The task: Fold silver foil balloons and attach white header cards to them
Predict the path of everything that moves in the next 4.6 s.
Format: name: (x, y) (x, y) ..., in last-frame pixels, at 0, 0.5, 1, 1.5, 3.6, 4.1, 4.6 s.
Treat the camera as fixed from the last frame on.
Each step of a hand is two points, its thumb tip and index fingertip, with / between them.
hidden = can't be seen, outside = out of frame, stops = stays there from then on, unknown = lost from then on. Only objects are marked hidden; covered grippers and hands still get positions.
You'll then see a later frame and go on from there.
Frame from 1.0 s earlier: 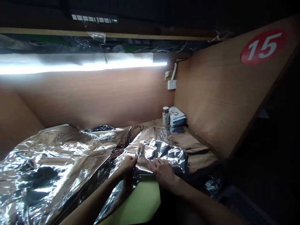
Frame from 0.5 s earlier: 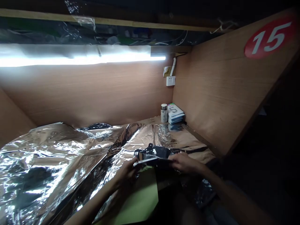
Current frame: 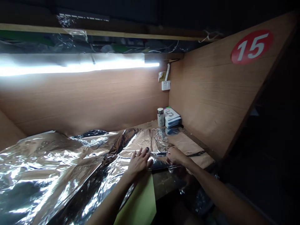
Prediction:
silver foil balloon: (158, 160) (157, 170) (153, 166) (158, 210) hidden outside outside
white header card with rainbow stripe: hidden hidden hidden hidden outside outside (122, 197)
left hand: (149, 161)/(150, 152) (154, 183)/(153, 162) (148, 167)/(152, 171) (138, 192)/(141, 185) outside outside outside/(115, 219)
right hand: (166, 156)/(167, 158) (165, 189)/(158, 167) (168, 158)/(167, 149) (153, 181)/(150, 181) unknown

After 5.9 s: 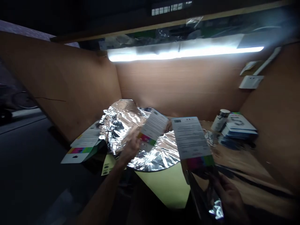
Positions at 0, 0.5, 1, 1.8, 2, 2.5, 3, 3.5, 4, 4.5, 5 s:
silver foil balloon: (207, 197) (178, 201) (171, 185) hidden hidden hidden hidden hidden hidden hidden hidden
white header card with rainbow stripe: (192, 145) (162, 156) (166, 158) (178, 174) (178, 174) (177, 168) (177, 164) (179, 147) (179, 146) (178, 147) (176, 145)
right hand: (207, 177)/(205, 174) (180, 179)/(181, 179) (185, 188)/(175, 177) (177, 215)/(176, 193) (188, 204)/(182, 184) (185, 183)/(189, 186) (184, 182)/(181, 177) (189, 170)/(186, 160) (183, 186)/(172, 185) (184, 177)/(178, 172) (179, 152)/(182, 154)

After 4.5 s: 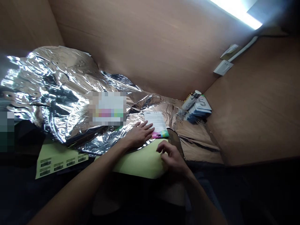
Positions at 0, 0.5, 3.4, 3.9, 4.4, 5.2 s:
silver foil balloon: (169, 116) (169, 116) (192, 133) (187, 132) (187, 133) (181, 121)
left hand: (153, 136)/(155, 129) (153, 136)/(155, 129) (202, 176)/(212, 173) (194, 116)/(190, 119) (189, 142)/(190, 132) (192, 130)/(189, 128)
right hand: (163, 155)/(157, 151) (157, 130)/(158, 132) (236, 184)/(230, 183) (204, 133)/(202, 126) unknown

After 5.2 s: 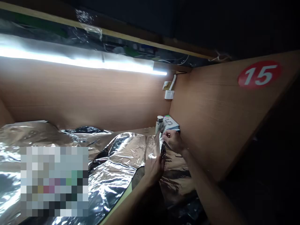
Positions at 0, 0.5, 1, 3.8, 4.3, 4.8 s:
silver foil balloon: (152, 153) (127, 154) (124, 158) hidden (121, 173) (128, 169)
left hand: (165, 159)/(162, 158) (130, 150)/(129, 151) (131, 168)/(126, 157) unknown
right hand: (163, 136)/(165, 139) (131, 140)/(132, 136) (135, 137)/(138, 137) unknown

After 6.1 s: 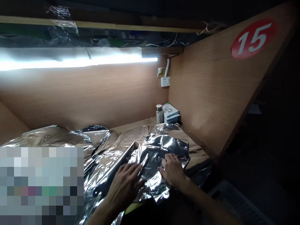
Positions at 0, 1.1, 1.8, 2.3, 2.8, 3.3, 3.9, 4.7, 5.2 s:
white header card with rainbow stripe: (42, 181) (42, 181) (42, 181) (42, 181) (42, 181) (42, 181) (42, 181) (42, 181) (29, 186)
silver foil balloon: (152, 164) (161, 163) (159, 152) (159, 150) (160, 165) (165, 152) (163, 174) (137, 201) (134, 202)
left hand: (145, 183)/(145, 167) (149, 184)/(152, 180) (146, 156)/(140, 166) (144, 152)/(143, 151) (144, 183)/(151, 173) (154, 153)/(154, 147) (167, 189)/(166, 167) (124, 182)/(126, 184) (39, 196)/(26, 182)
right hand: (158, 165)/(162, 163) (159, 199)/(151, 170) (169, 159)/(170, 160) (169, 154)/(170, 147) (172, 173)/(166, 172) (172, 148)/(173, 149) (177, 184)/(165, 165) unknown

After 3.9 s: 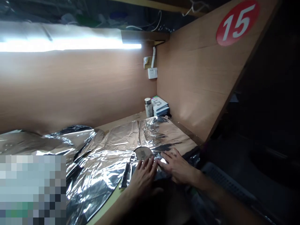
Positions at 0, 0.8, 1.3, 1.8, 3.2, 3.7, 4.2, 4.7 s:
white header card with rainbow stripe: (30, 191) (30, 191) outside outside (65, 206) (38, 222) (94, 203) (86, 216)
silver foil balloon: (155, 167) (128, 201) (124, 202) (121, 203) (124, 220) (106, 211) hidden hidden
left hand: (159, 182)/(157, 160) (111, 184)/(115, 185) (0, 221)/outside outside (81, 201)/(106, 171) (75, 194)/(107, 169) (109, 173)/(104, 162) (121, 183)/(124, 172)

